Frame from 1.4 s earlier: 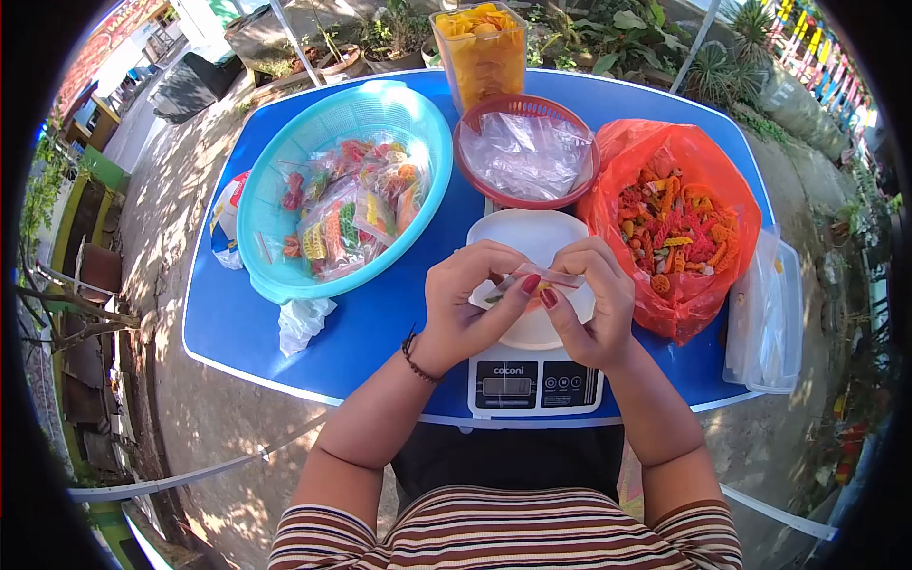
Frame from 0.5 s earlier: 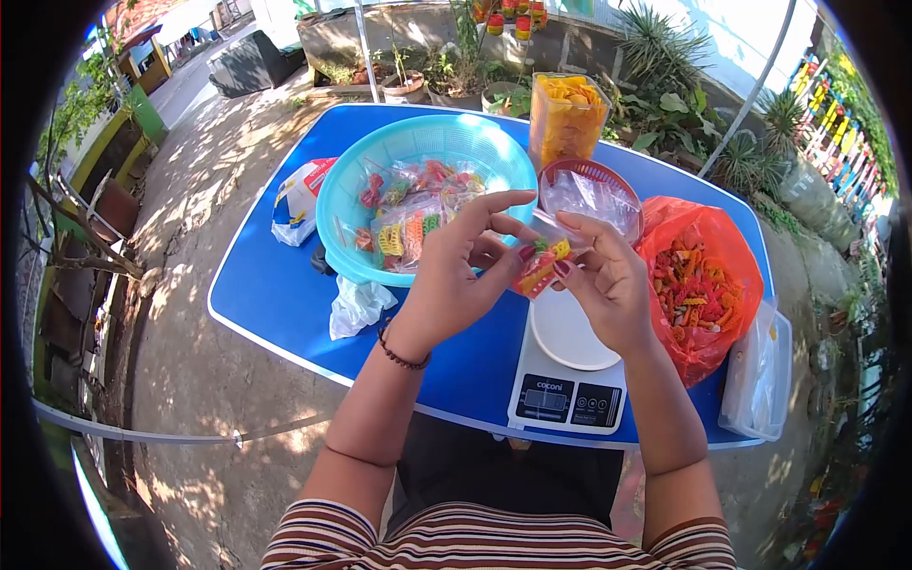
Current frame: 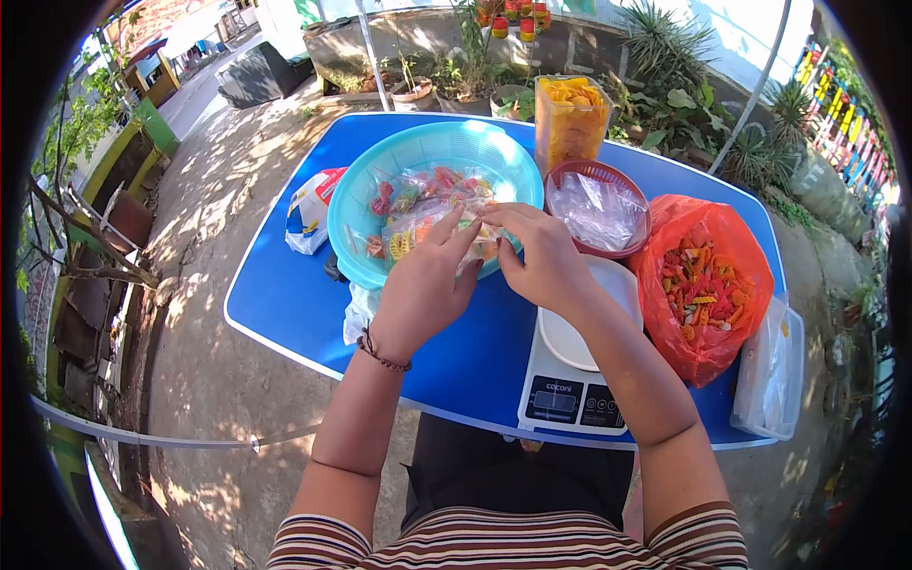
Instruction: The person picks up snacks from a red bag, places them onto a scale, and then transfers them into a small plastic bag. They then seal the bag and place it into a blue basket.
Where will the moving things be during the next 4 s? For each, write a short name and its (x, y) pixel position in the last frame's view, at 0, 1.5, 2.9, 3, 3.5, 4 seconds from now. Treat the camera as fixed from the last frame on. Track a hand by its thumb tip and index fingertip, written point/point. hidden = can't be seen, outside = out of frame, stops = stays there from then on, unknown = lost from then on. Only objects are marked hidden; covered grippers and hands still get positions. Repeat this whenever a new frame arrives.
left hand: (479, 266)/(479, 228) (667, 355)/(668, 325) (664, 346)/(666, 321) (665, 345)/(666, 320) (663, 344)/(661, 324) (662, 342)/(660, 324)
right hand: (503, 237)/(487, 216) (677, 319)/(683, 289) (696, 313)/(696, 304) (698, 306)/(698, 298) (671, 304)/(668, 285) (688, 298)/(681, 279)

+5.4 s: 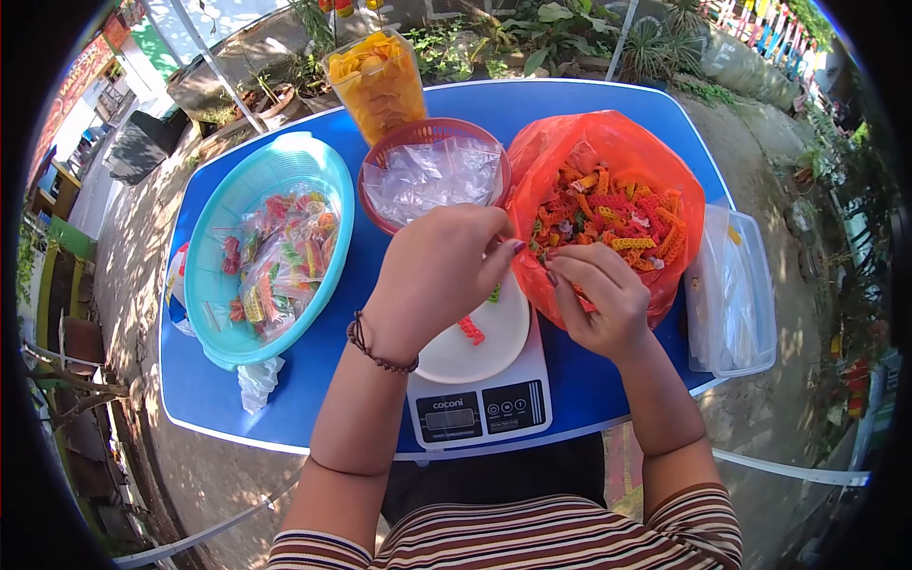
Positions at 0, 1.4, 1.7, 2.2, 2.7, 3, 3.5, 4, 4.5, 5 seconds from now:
orange spiral snack: hidden (547, 261) (536, 250) (504, 277) (438, 300) stops
white spiral snack: hidden hidden hidden (551, 248) (475, 312) stops
left hand: (513, 247)/(501, 240) (553, 269)/(540, 258) (541, 263)/(531, 251) (504, 261)/(498, 245) (453, 283)/(442, 271) (445, 271)/(431, 256) (447, 272)/(437, 240) (400, 237)/(392, 190) (393, 186)/(371, 130) (440, 285)/(430, 268)
right hand: (559, 275)/(556, 261) (595, 236)/(583, 202) (609, 222)/(600, 193) (577, 257)/(580, 245) (505, 327)/(494, 315) (516, 315)/(505, 305) (517, 304)/(509, 293) (466, 191)/(467, 173) (446, 204)/(415, 193) (471, 321)/(467, 305)

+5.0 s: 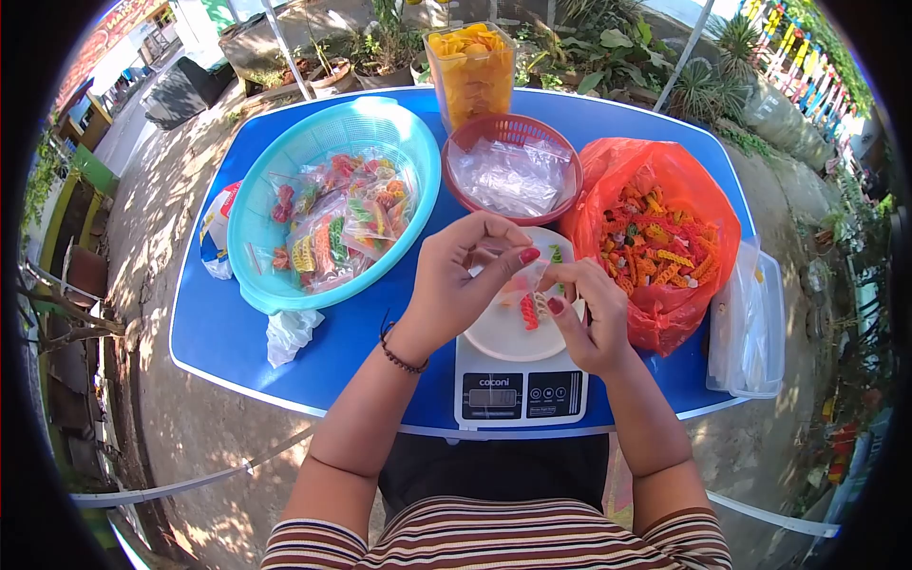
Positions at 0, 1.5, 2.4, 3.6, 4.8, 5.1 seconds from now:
small clear zip bag: (524, 281) (517, 292) (507, 278) (534, 303) (484, 263) (486, 262)
red spiral snack: (529, 311) (529, 311) (549, 319) (575, 292) (483, 278) (493, 286)
white spiral snack: (542, 304) (575, 275) (508, 281) hidden (468, 277) (474, 276)
left hand: (526, 259)/(520, 243) (532, 295)/(528, 273) (499, 258)/(510, 239) (545, 318)/(563, 291) (444, 220)/(489, 208) (491, 264)/(494, 220)
right hand: (545, 299)/(545, 283) (577, 289)/(591, 253) (545, 314)/(542, 289) (583, 296)/(591, 273) (569, 289)/(573, 268) (569, 290)/(574, 269)

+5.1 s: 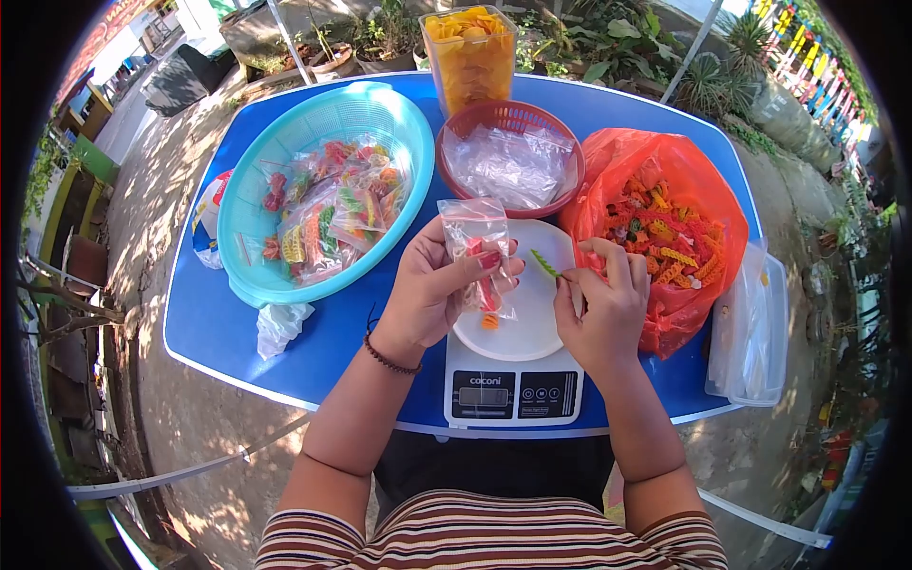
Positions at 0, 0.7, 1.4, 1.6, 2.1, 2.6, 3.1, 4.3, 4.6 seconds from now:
small clear zip bag: (477, 256) (504, 289) (507, 295) (503, 295) (515, 304) (524, 300) stops
red spiral snack: (484, 282) hidden hidden hidden (511, 316) hidden hidden hidden hidden
green spiral snack: (546, 266) (572, 274) (576, 276) (554, 284) (564, 285) (554, 300) (556, 296) (526, 321) (545, 307)
left hand: (482, 259)/(488, 212) (529, 302)/(530, 279) (532, 318)/(525, 291) (532, 319)/(530, 284) (524, 287)/(545, 280) (528, 312)/(543, 287) (529, 308)/(546, 279) (525, 305)/(539, 285) (532, 308)/(545, 294)
right hand: (567, 287)/(572, 265) (598, 281)/(604, 263) (605, 279)/(616, 267) (593, 280)/(597, 271) (600, 277)/(601, 267) (580, 284)/(580, 272) (587, 285)/(591, 276) (543, 312)/(553, 297) (559, 297)/(573, 293)

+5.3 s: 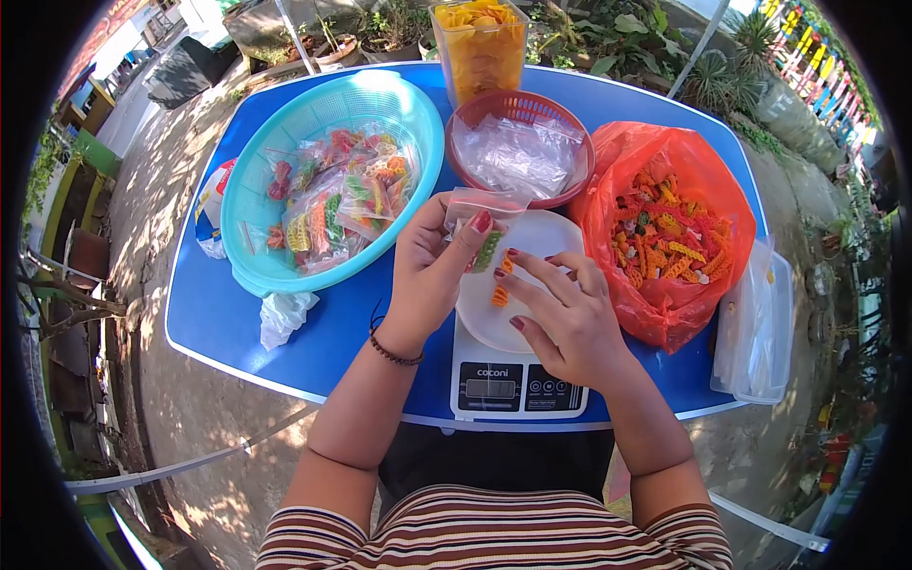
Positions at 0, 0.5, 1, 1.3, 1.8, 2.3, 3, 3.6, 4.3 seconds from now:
small clear zip bag: (482, 234) (497, 254) (499, 250) (513, 266) (520, 278) (522, 287) (531, 291) (531, 289) (540, 293)
red spiral snack: hidden (481, 278) (488, 267) (497, 275) (511, 290) (515, 297) (517, 306) (522, 307) (529, 307)
green spiral snack: (486, 252) (494, 278) (499, 274) (514, 288) (520, 297) (522, 307) (522, 313) (531, 309) (543, 312)
orange spiral snack: (503, 284) (540, 276) (556, 253) (594, 254) (578, 268) (558, 277) (534, 278) (523, 279) hidden
left hand: (481, 217)/(495, 206) (494, 231)/(502, 228) (494, 230)/(507, 223) (525, 270)/(522, 243) (522, 267)/(541, 249) (524, 266)/(549, 259) (525, 268)/(551, 264) (540, 290)/(555, 269) (535, 276)/(543, 266)
right hand: (524, 317)/(510, 284) (553, 289)/(557, 274) (584, 269)/(580, 261) (623, 269)/(623, 257) (593, 286)/(617, 270) (581, 290)/(599, 282) (554, 305)/(559, 277) (552, 302)/(550, 283) (574, 290)/(582, 285)

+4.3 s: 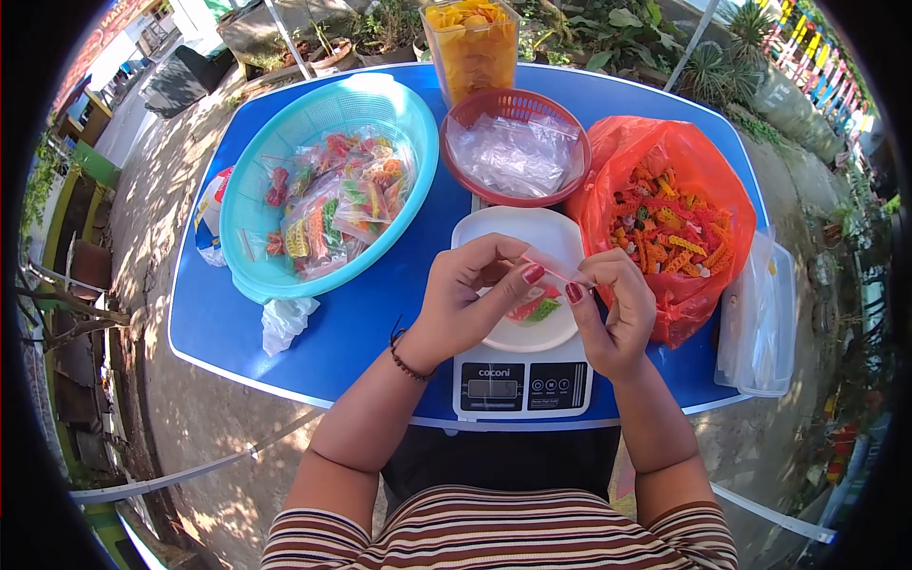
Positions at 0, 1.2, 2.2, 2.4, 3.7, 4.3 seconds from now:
small clear zip bag: (539, 292) (557, 284) (552, 210) (501, 190) hidden hidden
red spiral snack: (527, 306) (553, 299) (544, 236) (498, 204) hidden hidden
green spiral snack: (542, 311) (564, 304) (560, 236) (511, 196) hidden hidden
orange spiral snack: hidden (541, 275) (529, 207) (480, 170) hidden hidden
left hand: (533, 275)/(540, 265) (529, 271)/(537, 256) (508, 260)/(523, 226) (475, 232)/(475, 189) (642, 297)/(648, 264) (627, 267)/(626, 218)
right hand: (572, 287)/(581, 283) (581, 273)/(590, 251) (556, 262)/(557, 245) (516, 230)/(510, 208) (683, 235)/(692, 215) (644, 255)/(640, 242)

